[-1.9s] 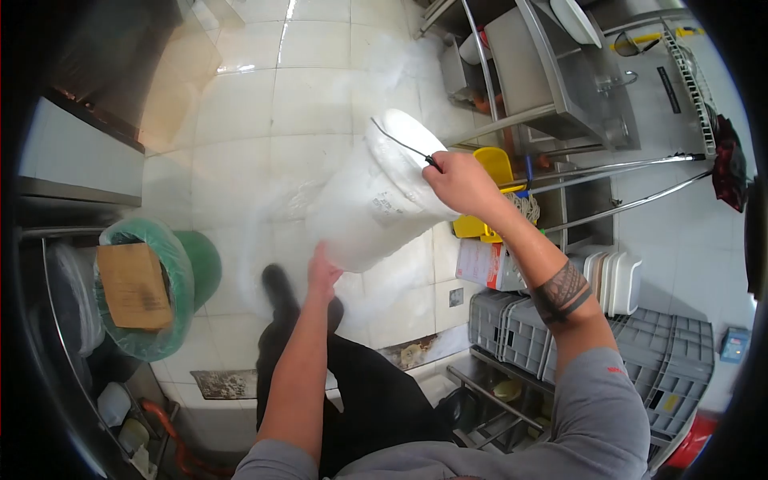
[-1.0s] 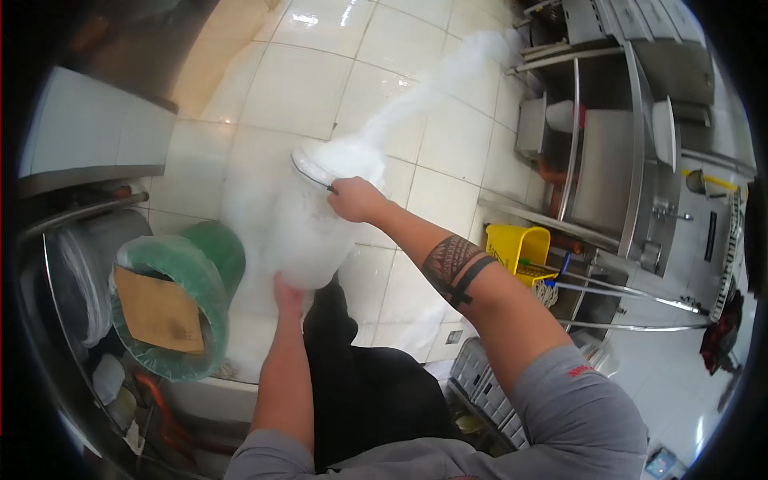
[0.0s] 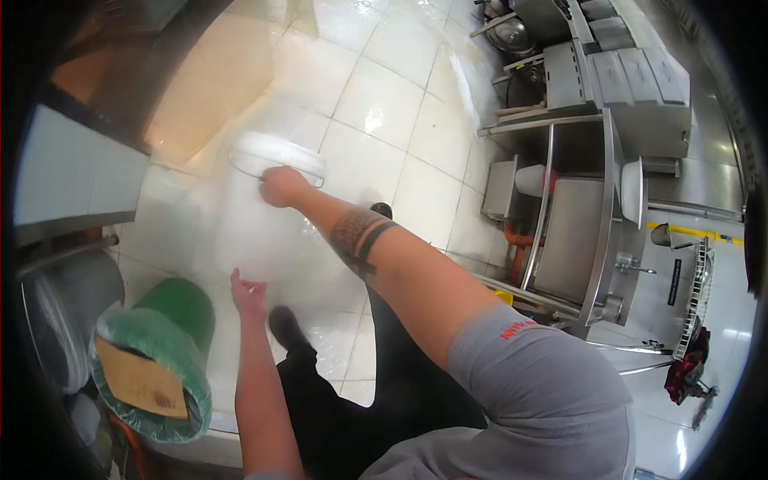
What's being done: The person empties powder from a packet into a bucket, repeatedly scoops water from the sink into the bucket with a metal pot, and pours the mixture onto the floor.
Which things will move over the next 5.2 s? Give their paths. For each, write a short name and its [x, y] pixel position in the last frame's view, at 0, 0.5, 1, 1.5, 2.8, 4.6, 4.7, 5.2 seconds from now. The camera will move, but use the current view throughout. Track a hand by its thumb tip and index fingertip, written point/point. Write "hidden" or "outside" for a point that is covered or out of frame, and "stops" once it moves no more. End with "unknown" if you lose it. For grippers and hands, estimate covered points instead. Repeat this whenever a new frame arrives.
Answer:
white plastic bucket: [270, 206] [336, 114] [443, 75] [483, 132] [424, 413] [406, 427] stops
clear plastic powder packet: hidden hidden hidden hidden hidden hidden outside [418, 478]
left hand: [236, 269]/[247, 277] [343, 117]/[344, 122] [480, 61]/[468, 66] [520, 121]/[505, 121] [276, 405]/[262, 383] unknown
right hand: [266, 185]/[269, 184] [382, 82]/[380, 84] [479, 64]/[476, 66] [529, 133]/[528, 134] [453, 441]/[450, 438] unknown

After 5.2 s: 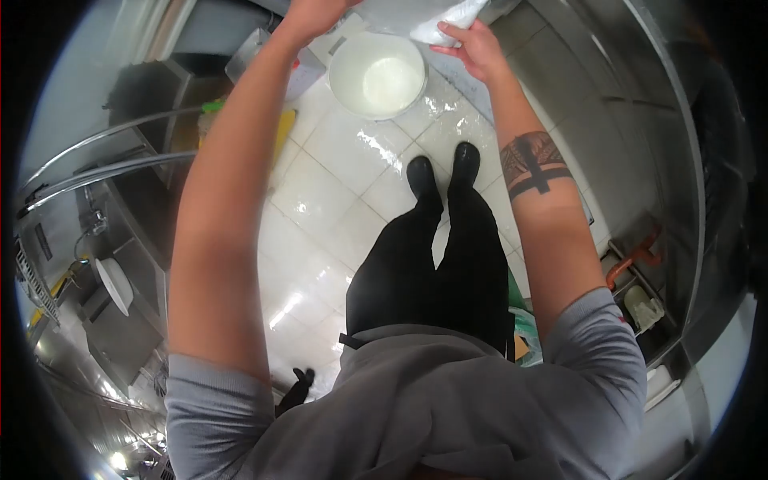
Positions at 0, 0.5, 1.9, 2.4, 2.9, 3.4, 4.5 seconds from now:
clear plastic powder packet: [420, 17] [394, 57] [359, 56] hidden hidden hidden hidden
metal pot with handle: outside outside outside outside [589, 3] outside hidden
left hand: outside [352, 51]/[354, 44] [347, 16]/[353, 9] unknown
right hand: [443, 22]/[440, 11] [417, 52]/[419, 40] [545, 37]/[535, 25] outside [619, 15]/[616, 17] [615, 23]/[616, 31] unknown

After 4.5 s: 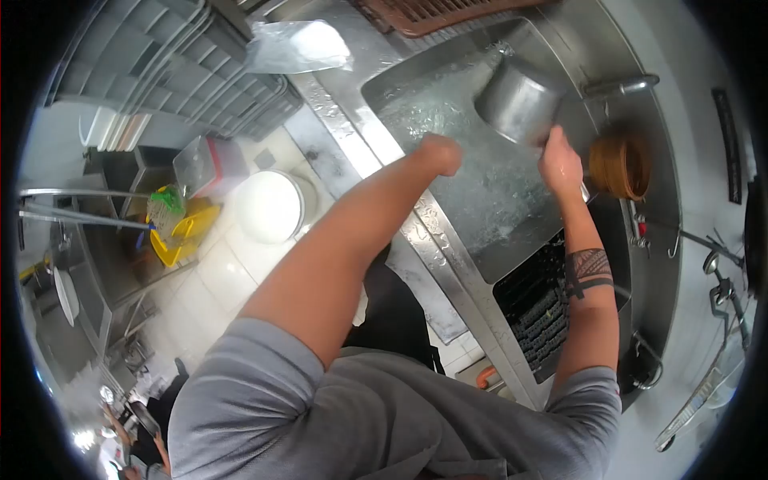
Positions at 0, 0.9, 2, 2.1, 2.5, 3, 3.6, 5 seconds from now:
metal pot with handle: [520, 102] [482, 153] hidden hidden [554, 109] [484, 171] [428, 22] [485, 175]
left hand: [438, 167]/[443, 164] [307, 407]/[309, 403] [383, 431]/[382, 428] [380, 438]/[378, 434] [440, 447]/[438, 445] [382, 463]/[381, 460] [405, 430]/[403, 427] [403, 457]/[402, 455]
right hand: [550, 148]/[556, 135] [492, 187]/[500, 204] unknown

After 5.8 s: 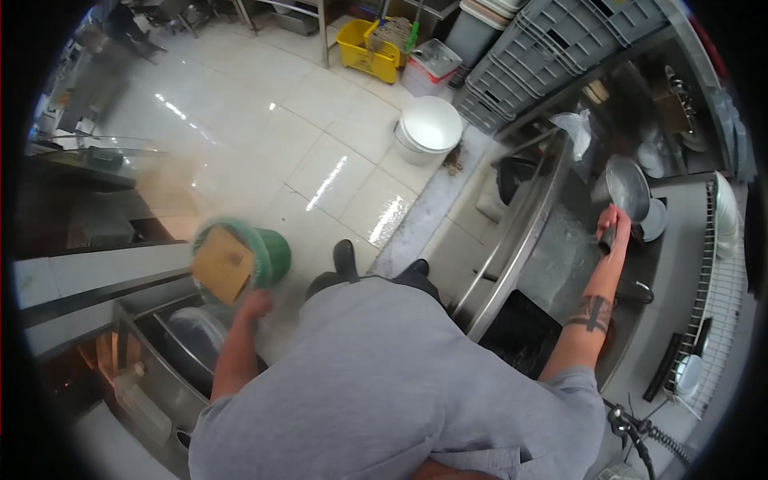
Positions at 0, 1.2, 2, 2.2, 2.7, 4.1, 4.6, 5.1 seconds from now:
metal pot with handle: [623, 188] [589, 256] [579, 235] [618, 196] [639, 117] [559, 227] [627, 155] [626, 93]
left hand: [270, 298]/[271, 302] [274, 329]/[277, 322] [272, 296]/[275, 291] [268, 296]/[271, 295] [270, 311]/[273, 313] [268, 303]/[273, 297] [267, 297]/[270, 296] [271, 317]/[273, 313]
right hand: [613, 203]/[617, 218] [569, 269]/[569, 272] [567, 238]/[569, 249] [603, 210]/[606, 221] [628, 137]/[628, 142] [547, 238]/[547, 250] [619, 169]/[624, 177] [610, 122]/[611, 126]

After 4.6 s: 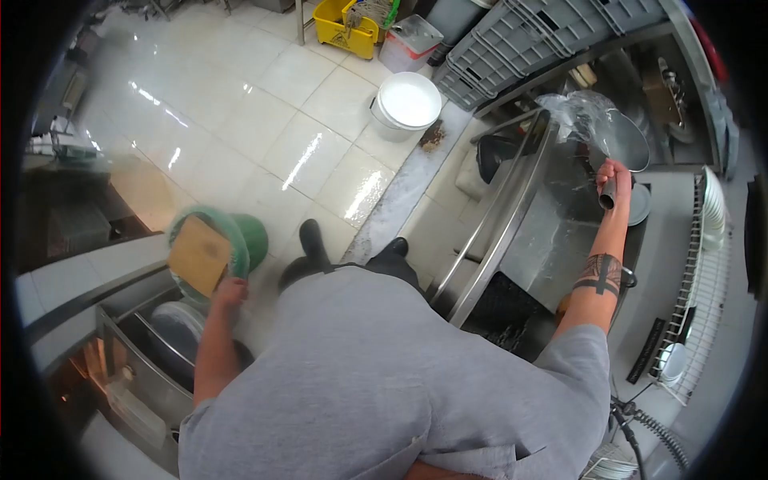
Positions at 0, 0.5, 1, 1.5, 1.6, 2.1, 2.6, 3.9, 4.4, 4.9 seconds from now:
metal pot with handle: [618, 144] [621, 82] [598, 193] [518, 226] [525, 221] [617, 179] [635, 106] [524, 226] [605, 206] [649, 131]
left hand: [246, 288]/[248, 286] [252, 308]/[253, 303] [255, 304]/[255, 301] [256, 318]/[257, 310] [251, 307]/[253, 300] [238, 258]/[242, 255] [251, 271]/[253, 267] [260, 283]/[258, 281] [261, 252]/[264, 248] [253, 271]/[258, 269]
right hand: [609, 157]/[613, 165] [603, 109]/[603, 113] [576, 220]/[587, 214] [508, 228]/[505, 233] [512, 227]/[510, 233] [600, 192]/[604, 204] [623, 126]/[630, 133] [508, 226]/[509, 231] [588, 217]/[592, 227] [640, 148]/[646, 158]

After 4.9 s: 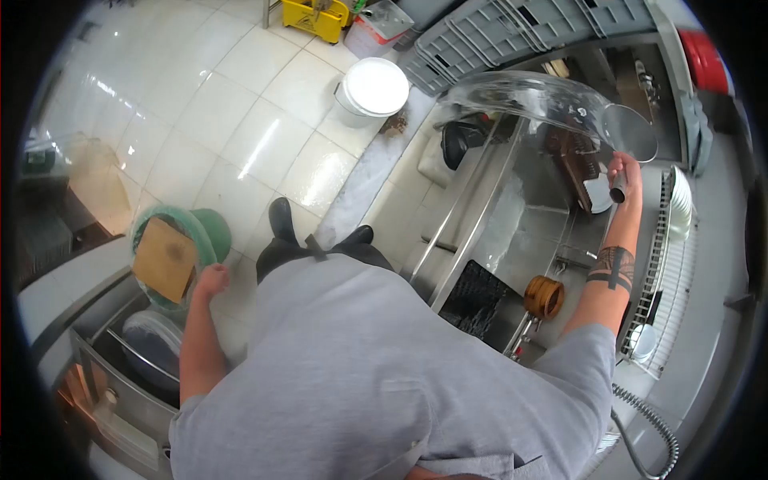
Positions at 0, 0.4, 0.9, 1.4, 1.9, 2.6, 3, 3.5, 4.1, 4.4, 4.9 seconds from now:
metal pot with handle: [626, 136] [656, 90] [525, 238] [506, 217] [591, 160] [596, 68] [545, 204] hidden hidden hidden hidden
left hand: [224, 275]/[228, 272] [224, 279]/[227, 283] [222, 313]/[225, 309] [237, 284]/[238, 282] [216, 276]/[219, 273] [182, 251]/[185, 253] [155, 200]/[159, 200] [160, 187]/[162, 192] [208, 167]/[211, 174] [208, 161]/[210, 167] [202, 163]/[204, 168]
right hand: [616, 150]/[621, 159] [633, 122]/[637, 128] [506, 242]/[506, 248] [499, 221]/[500, 228] [577, 178]/[580, 187] [570, 106]/[578, 108] [541, 191]/[539, 190] [395, 81]/[396, 76] [334, 86]/[335, 86] stops

